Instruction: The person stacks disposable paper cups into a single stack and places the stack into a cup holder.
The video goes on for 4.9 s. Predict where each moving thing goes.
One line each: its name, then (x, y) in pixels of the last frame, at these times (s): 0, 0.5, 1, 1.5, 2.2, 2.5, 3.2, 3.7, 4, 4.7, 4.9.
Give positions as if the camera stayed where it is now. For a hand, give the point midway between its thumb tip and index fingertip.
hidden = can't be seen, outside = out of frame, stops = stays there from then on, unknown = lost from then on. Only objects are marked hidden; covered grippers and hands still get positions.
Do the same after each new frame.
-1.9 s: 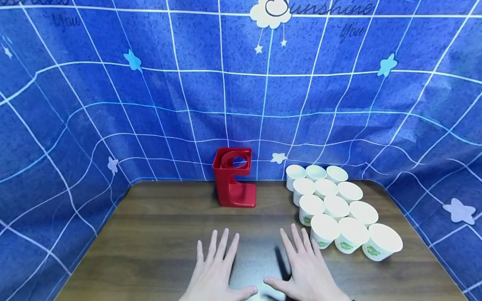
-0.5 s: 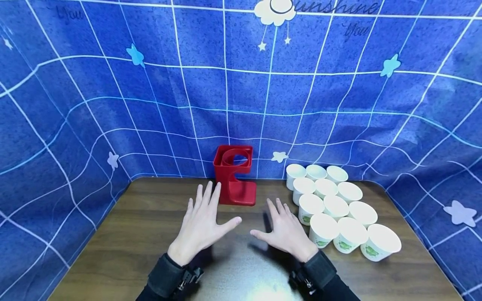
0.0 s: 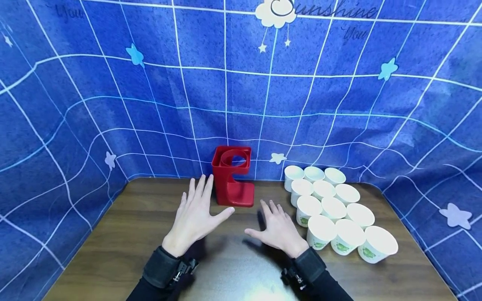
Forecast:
red plastic cup holder: (230, 175) (230, 175) (230, 175) (230, 175) (232, 177) (233, 181) (237, 192) (240, 201) (243, 206) (243, 215) (242, 217)
right hand: (249, 214) (239, 209) (234, 209) (234, 204) (236, 207) (242, 211) (245, 223) (249, 231) (251, 236) (252, 246) (252, 248)

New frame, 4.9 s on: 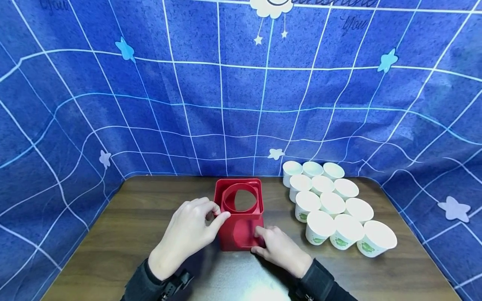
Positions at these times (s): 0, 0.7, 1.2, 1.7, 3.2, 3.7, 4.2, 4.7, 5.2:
left hand: (218, 217) (217, 218) (216, 215) (216, 209) (248, 265) (252, 262) (250, 264) (248, 266) (249, 268)
right hand: (250, 246) (249, 247) (248, 244) (248, 238) (270, 257) (267, 250) (268, 249) (268, 253) (271, 254)

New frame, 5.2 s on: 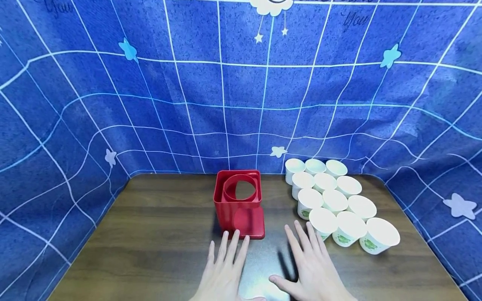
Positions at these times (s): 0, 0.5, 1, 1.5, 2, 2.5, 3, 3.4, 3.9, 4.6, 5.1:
white paper cup: (323, 222) (323, 222) (323, 222) (323, 222) (323, 222) (323, 222) (323, 222) (325, 223) (326, 223) (323, 226) (305, 237)
left hand: (251, 264) (267, 255) (285, 238) (284, 232) (297, 227) (310, 224) (317, 224) (315, 226) (320, 223) (318, 228) (299, 240)
right hand: (273, 251) (289, 242) (314, 227) (339, 216) (356, 213) (366, 213) (367, 216) (365, 217) (364, 219) (362, 220) (341, 223)

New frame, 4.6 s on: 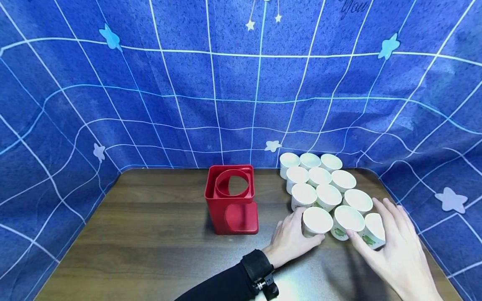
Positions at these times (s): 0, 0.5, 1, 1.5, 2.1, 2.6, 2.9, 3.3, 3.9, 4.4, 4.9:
white paper cup: (317, 222) (298, 235) (279, 244) (264, 250) stops
left hand: (312, 224) (292, 237) (275, 245) (259, 249) stops
right hand: (356, 217) (334, 220) (306, 233) (289, 238) (286, 240) (292, 239) (300, 238) (319, 228) (374, 208) (399, 213) (377, 221)

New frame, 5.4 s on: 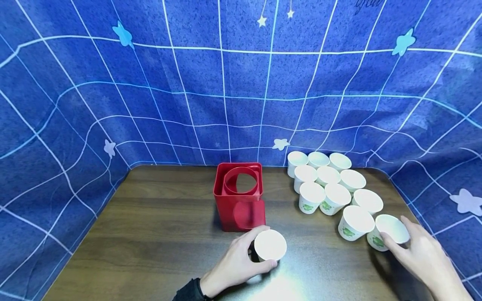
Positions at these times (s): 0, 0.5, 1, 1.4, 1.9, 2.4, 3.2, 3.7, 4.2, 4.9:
white paper cup: (389, 232) (392, 234) (404, 229) (412, 216) (377, 213) (312, 231) (289, 238) (281, 234) (276, 238) (275, 242)
right hand: (388, 225) (389, 230) (398, 224) (408, 212) (369, 208) (304, 227) (280, 233) (273, 231) (268, 238) (266, 243)

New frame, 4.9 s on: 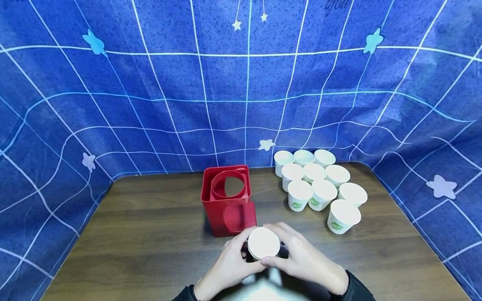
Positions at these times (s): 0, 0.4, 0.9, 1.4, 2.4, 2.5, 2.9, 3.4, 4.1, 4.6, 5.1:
right hand: (256, 245) (257, 246) (258, 242) (261, 238) (301, 224) (306, 222) (321, 217) (330, 215) (337, 213) stops

